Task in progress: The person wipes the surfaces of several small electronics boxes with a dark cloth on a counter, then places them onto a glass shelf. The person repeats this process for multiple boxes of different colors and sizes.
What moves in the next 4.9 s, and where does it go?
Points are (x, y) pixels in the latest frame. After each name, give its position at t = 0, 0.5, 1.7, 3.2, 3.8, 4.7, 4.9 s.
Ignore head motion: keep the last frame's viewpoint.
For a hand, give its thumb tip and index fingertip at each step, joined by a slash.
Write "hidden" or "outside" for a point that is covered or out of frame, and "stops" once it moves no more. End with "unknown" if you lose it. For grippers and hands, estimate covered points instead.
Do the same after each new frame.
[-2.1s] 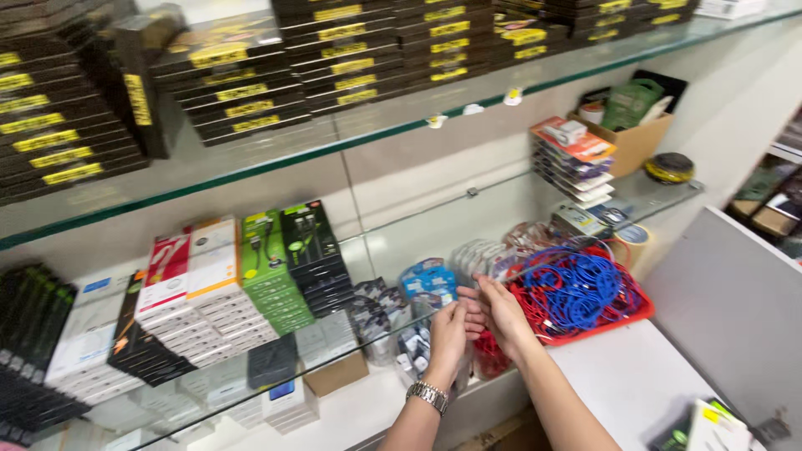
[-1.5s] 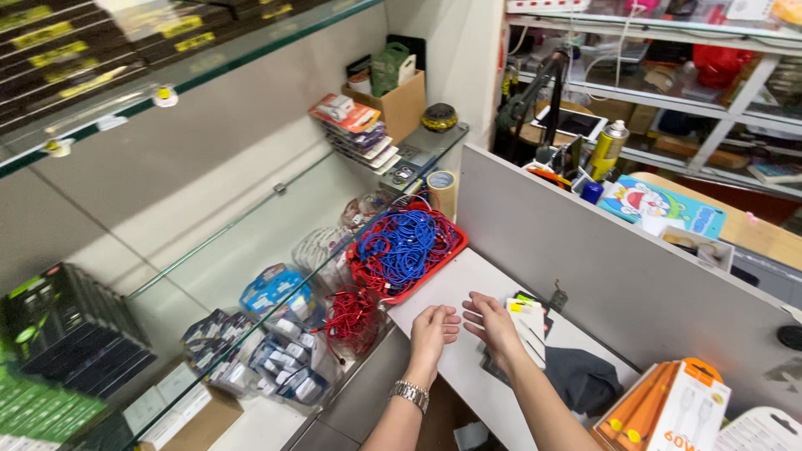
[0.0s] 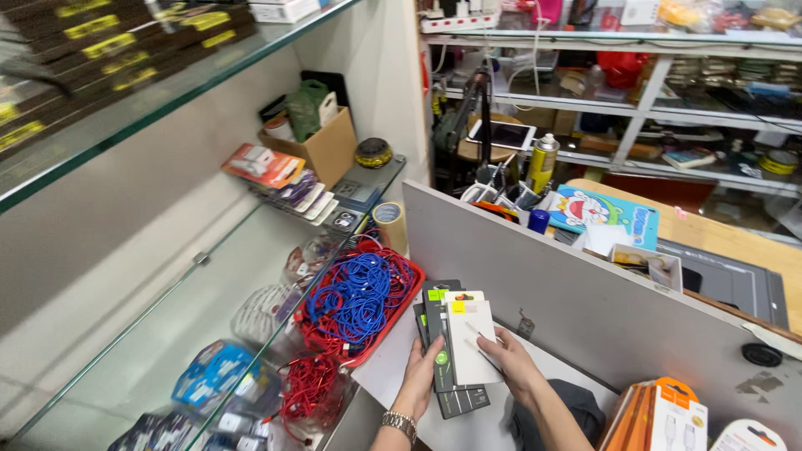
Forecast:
stack of white and black cable boxes: (461, 343) (371, 398) outside outside stops
left hand: (441, 338)/(437, 332) (339, 377)/(336, 367) outside outside outside outside outside
right hand: (479, 339)/(480, 332) (385, 386)/(378, 358) outside outside/(1, 444) outside outside (22, 437)/(23, 429)

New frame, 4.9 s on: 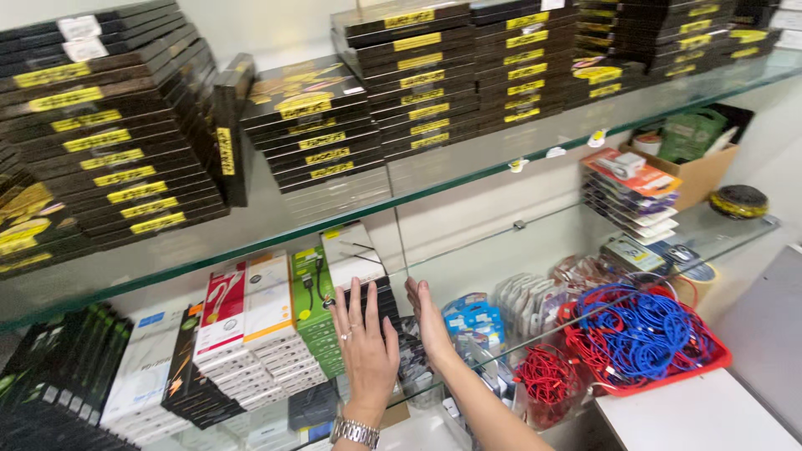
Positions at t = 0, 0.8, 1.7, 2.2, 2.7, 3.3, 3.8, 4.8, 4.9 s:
left hand: (386, 319)/(370, 282) (585, 379)/(600, 383) outside outside outside outside outside outside outside
right hand: (425, 284)/(409, 280) (657, 389)/(620, 372) outside outside outside outside outside outside outside

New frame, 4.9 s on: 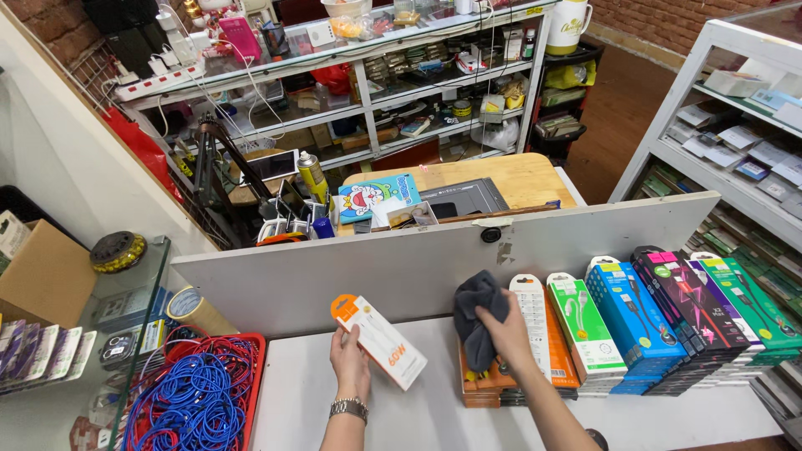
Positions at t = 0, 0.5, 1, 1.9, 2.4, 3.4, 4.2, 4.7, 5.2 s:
dark grey cloth: (477, 316) (537, 323) (500, 346) (483, 299) (466, 297) (552, 321) (462, 305) (460, 302) (445, 311)
white and orange 60W cable box: (378, 341) (403, 370) (398, 365) (398, 365) (398, 365) hidden hidden hidden hidden
orange cable box: (482, 363) (482, 363) (478, 332) (461, 318) (437, 324) (390, 360) stops
orange cable box: hidden hidden hidden (483, 363) (483, 363) (482, 342) (444, 328) (437, 317) (412, 304)
left hand: (355, 327)/(350, 321) (406, 338)/(390, 331) (475, 328)/(469, 325) (464, 328)/(462, 301) (441, 320)/(439, 296) (487, 350)/(457, 326) (438, 310)/(447, 306) (444, 328)/(440, 306) (420, 310)/(410, 287)
right hand: (476, 308)/(489, 291) (545, 313)/(556, 307) (490, 351)/(504, 321) (470, 287)/(492, 267) (460, 289)/(474, 275) (559, 310)/(571, 303) (446, 321)/(465, 302) (448, 285)/(471, 270) (442, 294)/(456, 281)

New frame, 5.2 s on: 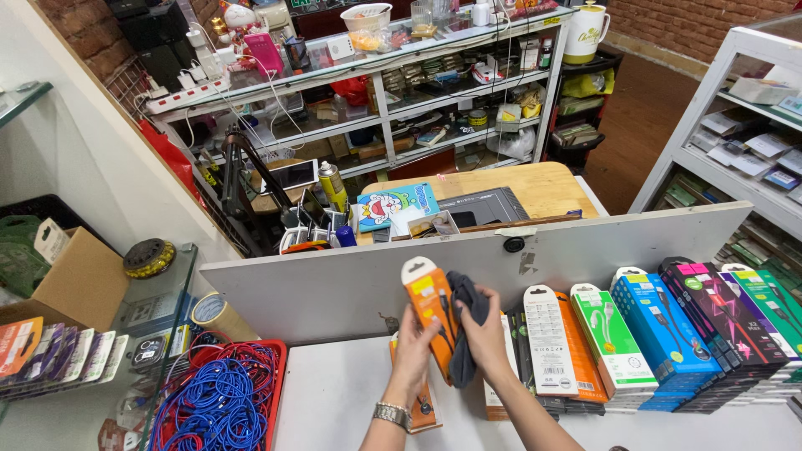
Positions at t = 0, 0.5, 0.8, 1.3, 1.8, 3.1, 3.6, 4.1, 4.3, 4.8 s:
dark grey cloth: (465, 323) (483, 330) (503, 326) (522, 330) (541, 337) (477, 309) (481, 304) (494, 330) (499, 333) (510, 334)
orange cable box: (432, 316) (405, 369) (407, 369) (445, 365) (451, 378) (451, 378) (451, 378) (451, 378) (451, 378) (449, 363)
white and orange 60W cable box: (499, 376) (499, 376) (499, 376) (499, 376) (495, 360) (456, 339) (457, 340) (405, 371) (410, 375) (404, 378)
left hand: (437, 321)/(428, 297) (398, 357)/(388, 343) (400, 360)/(391, 346) (441, 364)/(433, 349) (495, 360)/(467, 345) (465, 338)/(453, 317) (457, 333)/(450, 309) (391, 351)/(384, 337) (406, 361)/(378, 336) (478, 389)/(443, 337)
right hand: (461, 306)/(474, 292) (476, 311)/(492, 300) (500, 306)/(517, 299) (521, 309)/(539, 302) (541, 315)/(556, 309) (469, 296)/(493, 267) (477, 293)/(488, 281) (486, 314)/(505, 295) (493, 318)/(511, 300) (503, 319)/(521, 302)

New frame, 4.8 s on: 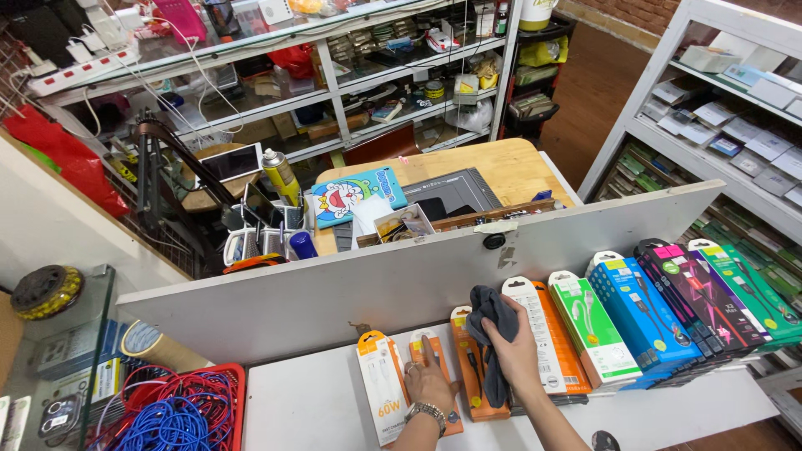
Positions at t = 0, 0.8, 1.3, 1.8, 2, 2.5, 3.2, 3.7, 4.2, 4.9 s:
dark grey cloth: (493, 336) (463, 329) (524, 322) (579, 340) (551, 343) (497, 306) (473, 322) (459, 350) (546, 332) (571, 342)
orange cable box: (434, 380) (380, 389) (386, 391) stops
orange cable box with white back: (535, 335) (535, 335) (534, 335) (533, 335) (526, 348) (487, 375) (460, 379) (443, 364) (475, 365) (487, 386)
white and orange 60W cable box: (564, 345) (564, 345) (564, 345) (564, 345) (564, 345) (564, 345) (564, 345) (564, 345) (552, 335) (539, 325)
left hand: (460, 388)/(419, 339) (400, 380)/(343, 350) (491, 344)/(476, 321) (546, 366)/(497, 317) (508, 339)/(509, 312) (458, 336)/(489, 340) (461, 365)/(459, 341) (431, 330)/(426, 320) (455, 342)/(432, 324) (537, 345)/(527, 341)
right hand: (485, 321)/(501, 299) (456, 314)/(468, 290) (526, 306)/(536, 293) (580, 323)/(594, 310) (547, 325)/(558, 307) (493, 313)/(501, 277) (469, 307)/(478, 286) (457, 333)/(463, 310) (544, 316)/(558, 298) (571, 324)/(579, 309)

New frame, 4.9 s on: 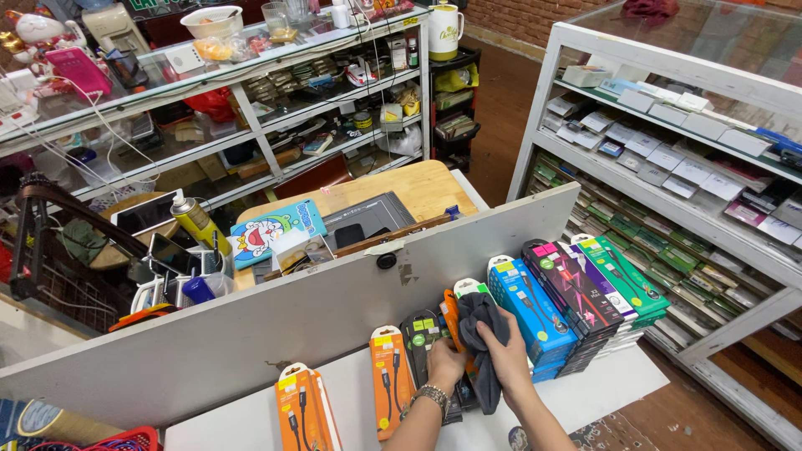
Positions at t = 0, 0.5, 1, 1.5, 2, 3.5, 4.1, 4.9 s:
dark grey cloth: (482, 341) (432, 322) (380, 343) (364, 344) (382, 350) (401, 338) (459, 349) (401, 332)
orange cable box with white back: (392, 380) (392, 380) (392, 380) (392, 380) (392, 380) (302, 409) stops
white and orange 60W cable box: (456, 328) (432, 360) (352, 395) (339, 405) (289, 408) hidden hidden hidden
orange cable box: (391, 392) (391, 392) (391, 392) (391, 392) (391, 392) (391, 392) (398, 376) (341, 366)
left hand: (466, 348)/(459, 346) (423, 355)/(421, 331) (377, 375)/(360, 343) (361, 385)/(354, 365) (296, 374)/(269, 353) (303, 408)/(277, 386) (409, 381)/(390, 374) (375, 365)/(363, 335)
right hand: (479, 324)/(489, 308) (428, 347)/(430, 305) (384, 325)/(384, 312) (351, 334)/(361, 309) (372, 338)/(385, 318) (393, 322)/(406, 308) (454, 330)/(470, 317) (387, 317)/(403, 295)

